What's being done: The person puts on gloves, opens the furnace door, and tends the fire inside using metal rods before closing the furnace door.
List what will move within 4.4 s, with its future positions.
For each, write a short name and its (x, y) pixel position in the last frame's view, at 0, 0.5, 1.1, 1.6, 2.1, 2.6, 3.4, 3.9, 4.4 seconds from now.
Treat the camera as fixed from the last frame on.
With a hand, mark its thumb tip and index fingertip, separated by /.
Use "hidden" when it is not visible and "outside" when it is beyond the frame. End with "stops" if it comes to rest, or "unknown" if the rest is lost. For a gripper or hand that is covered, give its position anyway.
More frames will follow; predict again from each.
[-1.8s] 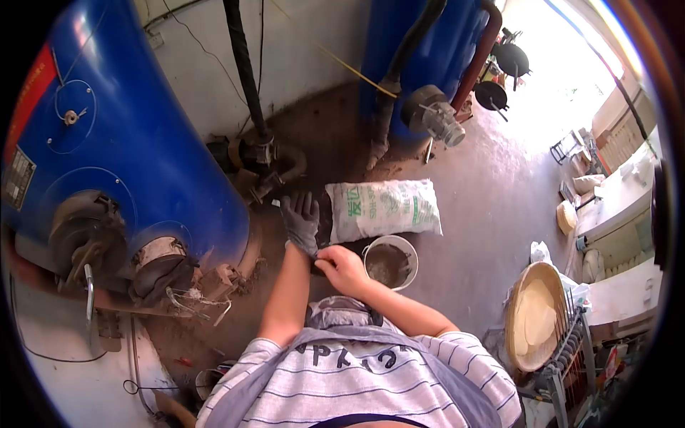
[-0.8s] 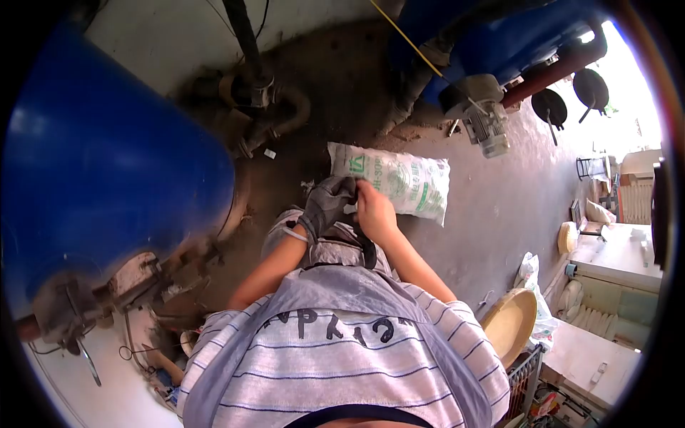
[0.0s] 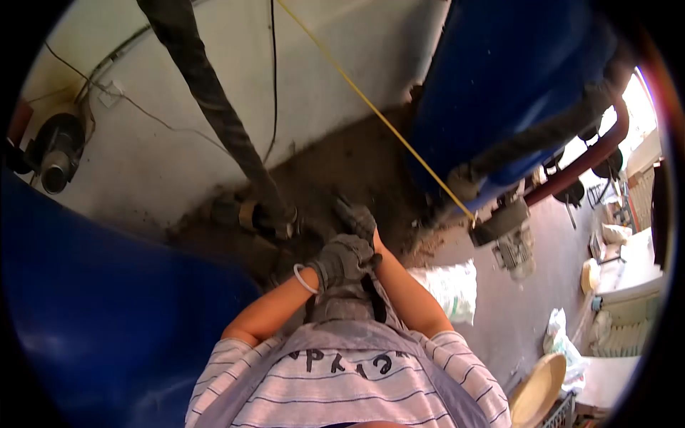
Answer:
left hand: (375, 262)/(364, 257) (330, 99)/(327, 97) (278, 220)/(279, 218) (294, 249)/(300, 245) (327, 419)/(327, 399) outside outside outside outside
right hand: (344, 223)/(338, 202) (286, 47)/(273, 57) outside (296, 103)/(291, 105) (274, 368)/(267, 372) unknown

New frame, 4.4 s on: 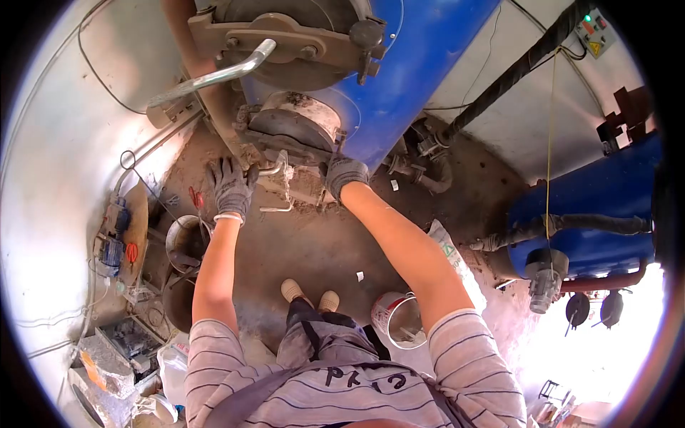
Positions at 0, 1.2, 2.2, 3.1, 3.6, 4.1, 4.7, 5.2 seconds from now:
round metal furnace door with crank handle: (291, 133) (280, 145) (230, 167) (231, 173) stops
metal ash rake with flat head: (188, 274) (188, 274) (188, 274) (188, 274) (189, 270) (193, 268) (194, 275) (196, 297)
small shovel with reddish wooden handle: (200, 251) (200, 251) (200, 251) (190, 258) (164, 241) (200, 269) stops
left hand: (255, 169)/(238, 156) (260, 196)/(290, 206) (184, 210)/(183, 198) (182, 353)/(194, 351) (159, 276)/(169, 281) (168, 284)/(167, 278) (170, 320)/(168, 327) (162, 358)/(159, 375)
right hand: (324, 165)/(337, 153) (357, 285)/(365, 270) (354, 330)/(356, 332) (180, 256)/(183, 250) (144, 257)/(148, 252) (202, 284)/(204, 287) (174, 299)/(176, 310) (167, 331)/(168, 334)

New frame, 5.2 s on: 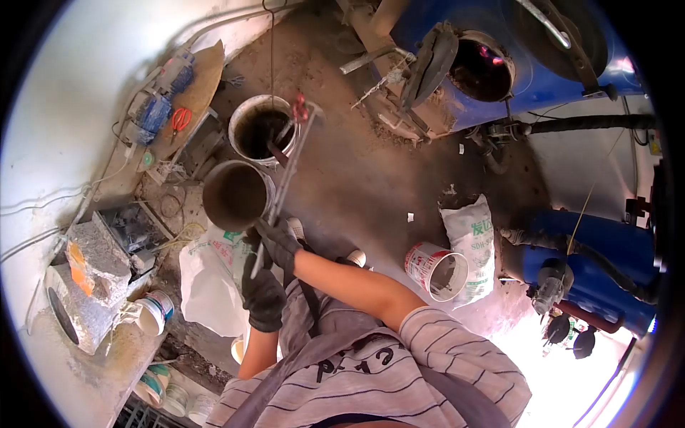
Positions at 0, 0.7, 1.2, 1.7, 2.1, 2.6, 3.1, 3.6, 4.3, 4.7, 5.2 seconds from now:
metal ash rake with flat head: (286, 184) (422, 239) (444, 174) (444, 158) (452, 154) (467, 121) (483, 104) (493, 77) (481, 114) (484, 106) (501, 88)
left hand: (250, 261)/(245, 289) (404, 335)/(402, 317) (338, 290)/(333, 284) (335, 265)/(329, 267) (398, 235)/(404, 246) (455, 183)/(455, 197) (477, 158)/(483, 183) (492, 93)/(498, 116) (477, 153)/(478, 172) (482, 153)/(484, 176) (501, 131)/(501, 157)
right hand: (254, 220)/(251, 224) (404, 265)/(391, 271) (429, 207)/(416, 207) (439, 168)/(423, 165) (445, 175)/(433, 173) (462, 141)/(448, 141) (480, 117)/(466, 120) (492, 71)/(492, 75) (477, 116)/(463, 117) (478, 115)/(464, 118) (493, 90)/(488, 93)

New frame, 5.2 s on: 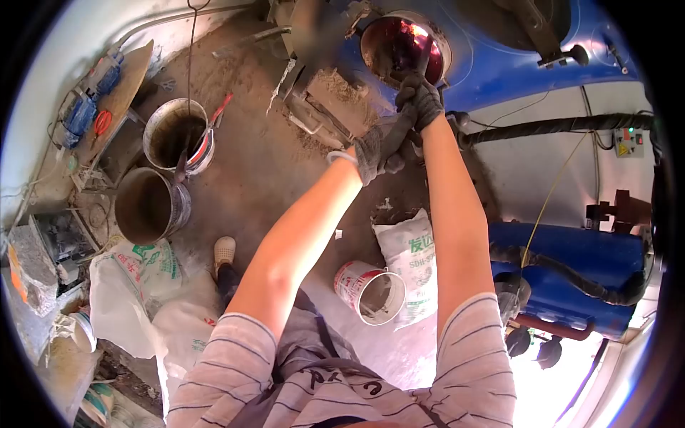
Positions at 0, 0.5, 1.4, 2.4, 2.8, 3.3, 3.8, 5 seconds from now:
metal ash rake with flat head: (424, 62) (399, 68) (403, 96) (374, 126) (343, 173) (215, 223) (135, 181) (145, 140)
thin iron poker with ring handle: (190, 62) (190, 62) (190, 62) (190, 62) (190, 62) (190, 62) (190, 62) (160, 52)
left hand: (414, 107)/(418, 147) (373, 119)/(376, 157) (375, 164)/(369, 190) (351, 223)/(339, 215) (296, 308)/(295, 300) (200, 350)/(209, 343) (127, 215)/(131, 220) (128, 141)/(132, 147)
right hand: (416, 70)/(408, 73) (383, 85)/(367, 88) (381, 115)/(366, 120) (356, 159)/(331, 159) (289, 243)/(283, 246) (179, 307)/(184, 318) (129, 136)/(143, 135) (177, 12)/(176, 15)

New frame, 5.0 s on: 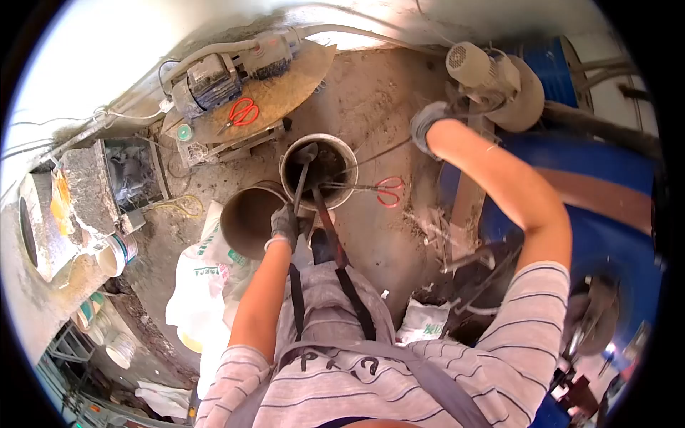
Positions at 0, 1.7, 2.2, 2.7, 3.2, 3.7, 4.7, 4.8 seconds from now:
metal ash rake with flat head: (300, 187) (287, 207) stops
thin iron poker with ring handle: (383, 153) (435, 363) (467, 367) (463, 362) (471, 327) (452, 342) (474, 324) (473, 331)
left hand: (295, 204)/(296, 211) (383, 389)/(384, 385) (385, 390)/(381, 386) (391, 414)/(392, 416) (391, 377)/(392, 386) (396, 363)/(398, 369) (454, 347)/(458, 343) (452, 355)/(454, 353)
right hand: (435, 146)/(427, 135) outside outside (435, 382)/(430, 379) (469, 329)/(465, 318) (471, 326)/(466, 320) (505, 279)/(502, 270) (499, 290)/(499, 279)

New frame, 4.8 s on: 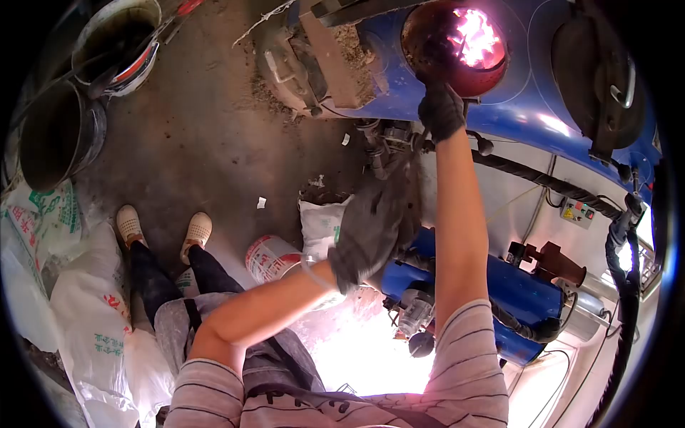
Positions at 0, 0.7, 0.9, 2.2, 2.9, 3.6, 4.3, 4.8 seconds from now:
thin iron poker with ring handle: (420, 142) (403, 220) (391, 193) (391, 214) (439, 143) (416, 204) (363, 183) (430, 123)
left hand: (402, 196)/(405, 192) (310, 354)/(321, 358) (338, 315)/(357, 315) (307, 341)/(314, 369) (437, 228)/(437, 206) (264, 347)/(265, 368) (239, 299)/(264, 274) (397, 113)/(406, 162)
right hand: (427, 82)/(417, 71) (413, 180)/(395, 184) (413, 119)/(394, 114) (396, 169)/(380, 171) (443, 76)/(431, 80) (422, 168)/(394, 171) (407, 100)/(380, 99) (442, 82)/(420, 83)

